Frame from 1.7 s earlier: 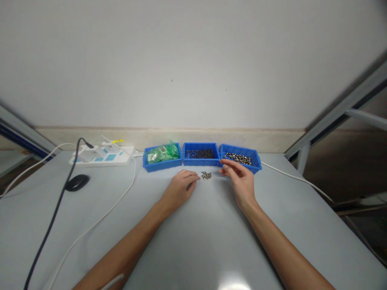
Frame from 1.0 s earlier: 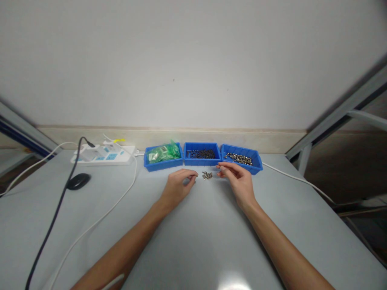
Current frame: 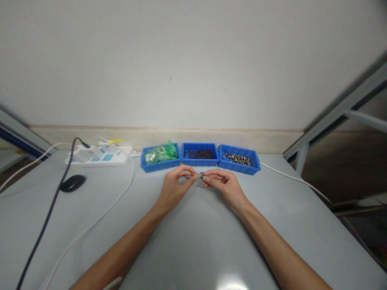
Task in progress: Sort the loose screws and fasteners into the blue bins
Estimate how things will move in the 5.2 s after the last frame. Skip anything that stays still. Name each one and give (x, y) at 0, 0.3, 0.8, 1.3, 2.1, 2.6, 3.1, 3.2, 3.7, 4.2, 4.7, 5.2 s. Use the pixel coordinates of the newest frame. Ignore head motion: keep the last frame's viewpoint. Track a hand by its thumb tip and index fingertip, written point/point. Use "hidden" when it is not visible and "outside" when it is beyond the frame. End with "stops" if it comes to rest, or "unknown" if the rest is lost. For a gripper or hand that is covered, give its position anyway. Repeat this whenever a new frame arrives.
left hand: (198, 176)/(195, 174) (194, 184)/(195, 183) (197, 179)/(197, 169) (197, 183)/(207, 175) (194, 184)/(199, 179) (192, 186)/(199, 185) (200, 184)/(198, 175) (201, 184)/(198, 175) (199, 182)/(207, 176) (195, 179)/(199, 179) (203, 180)/(199, 171) (198, 184)/(204, 181)
right hand: (204, 179)/(204, 174) (231, 161)/(237, 153) (207, 179)/(204, 173) (219, 167)/(217, 163) (213, 178)/(208, 171) (213, 178)/(207, 172) (204, 186)/(201, 180) (204, 187)/(201, 182) (223, 168)/(221, 162) (209, 182)/(203, 177) (204, 183)/(202, 178) (228, 164)/(230, 156)

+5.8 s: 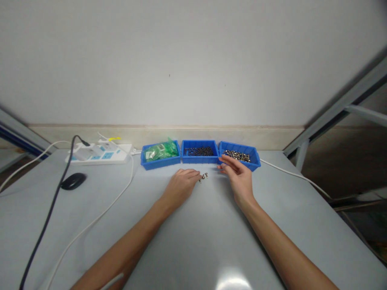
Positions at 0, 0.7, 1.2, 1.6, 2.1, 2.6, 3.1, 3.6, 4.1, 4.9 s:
left hand: (196, 180)/(204, 178) (195, 179)/(194, 178) (196, 177)/(196, 172) (200, 180)/(197, 172) (198, 175)/(198, 172) (196, 181)/(200, 181) (201, 177)/(198, 175) (201, 176)/(201, 176) (194, 181)/(201, 181) (200, 176)/(199, 167)
right hand: (223, 164)/(221, 156) (221, 164)/(219, 160) (214, 169)/(211, 166) (204, 180)/(200, 175) (205, 178)/(204, 174) (229, 161)/(229, 153) (211, 173)/(206, 168) (206, 176)/(204, 175) (227, 161)/(228, 151) (205, 176)/(201, 173)

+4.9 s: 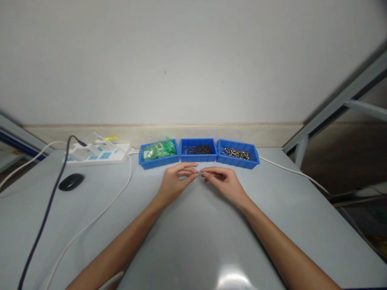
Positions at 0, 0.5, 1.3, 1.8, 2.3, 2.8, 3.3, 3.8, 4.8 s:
left hand: (199, 175)/(198, 166) (199, 175)/(198, 168) (195, 179)/(202, 180) (196, 174)/(198, 168) (197, 173)/(194, 164) (194, 171)/(195, 170) (194, 180)/(196, 181) (192, 181)/(193, 184) (193, 183)/(193, 186)
right hand: (204, 174)/(200, 172) (204, 173)/(203, 173) (227, 158)/(225, 154) (217, 162)/(215, 160) (202, 178)/(198, 170) (222, 159)/(220, 157) (204, 176)/(201, 177) (205, 179)/(201, 179) (207, 178)/(202, 177)

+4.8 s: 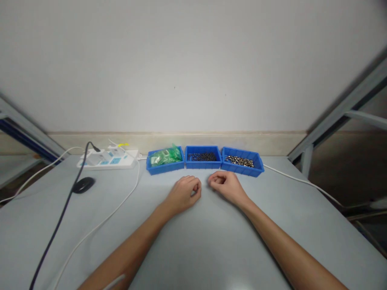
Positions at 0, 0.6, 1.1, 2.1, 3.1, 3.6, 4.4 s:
blue plastic bin: (203, 157) (203, 157) (203, 157) (203, 157) (203, 157) (203, 158) (205, 168)
bunch of black screws: (204, 157) (204, 157) (204, 157) (204, 157) (204, 157) (207, 157) (207, 172)
left hand: (198, 190)/(199, 192) (198, 189)/(199, 192) (198, 190)/(199, 192) (199, 188)/(199, 192) (200, 188)/(200, 190) (196, 170)/(204, 160) (207, 189)/(203, 184)
right hand: (212, 185)/(207, 183) (209, 184)/(206, 183) (209, 184)/(207, 183) (212, 180)/(210, 180) (208, 178)/(208, 177) (215, 169)/(215, 175) (218, 175)/(224, 177)

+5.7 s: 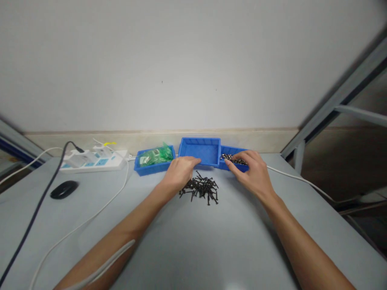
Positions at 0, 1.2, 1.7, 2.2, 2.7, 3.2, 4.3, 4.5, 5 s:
blue plastic bin: (236, 159) (234, 153) (186, 165) (178, 166) (193, 164) (207, 163) (197, 157) (223, 149) (235, 159)
bunch of silver screws: (233, 160) hidden (191, 168) (186, 170) (197, 192) stops
left hand: (194, 165)/(201, 163) (193, 165)/(201, 160) (194, 180)/(180, 153) (189, 181)/(174, 150) (201, 184)/(186, 145) (215, 186)/(204, 140) (206, 173)/(182, 142) (209, 174)/(201, 151) (212, 185)/(210, 166)
right hand: (228, 162)/(231, 162) (231, 166)/(243, 171) (191, 191)/(200, 184) (190, 210)/(201, 182) (188, 203)/(195, 170) (187, 202)/(191, 173) (209, 179)/(209, 166) (229, 163)/(235, 158) (232, 168)/(232, 161)

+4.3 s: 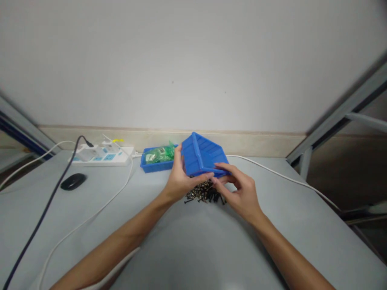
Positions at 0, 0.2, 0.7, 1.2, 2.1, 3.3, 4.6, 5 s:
blue plastic bin: (204, 157) (229, 151) (239, 161) stops
blue plastic bin: (158, 161) (158, 161) (158, 161) (158, 161) (161, 169) (201, 161) (171, 159) (175, 162)
bunch of small green plastic bags: (160, 155) (160, 155) (160, 155) (160, 155) (164, 162) (209, 183) (198, 187) (193, 197)
left hand: (212, 173)/(189, 142) (213, 174)/(206, 151) (216, 185)/(215, 167) (164, 178)/(166, 184) (161, 176)/(162, 156) (205, 185)/(195, 142) (175, 162)/(163, 143) (178, 166)/(165, 146)
right hand: (214, 179)/(215, 166) (234, 165)/(240, 161) (236, 170)/(236, 163) (183, 166)/(180, 158) (182, 179)/(186, 169) (192, 193)/(217, 156) (200, 207)/(208, 166) (200, 220)/(201, 173)

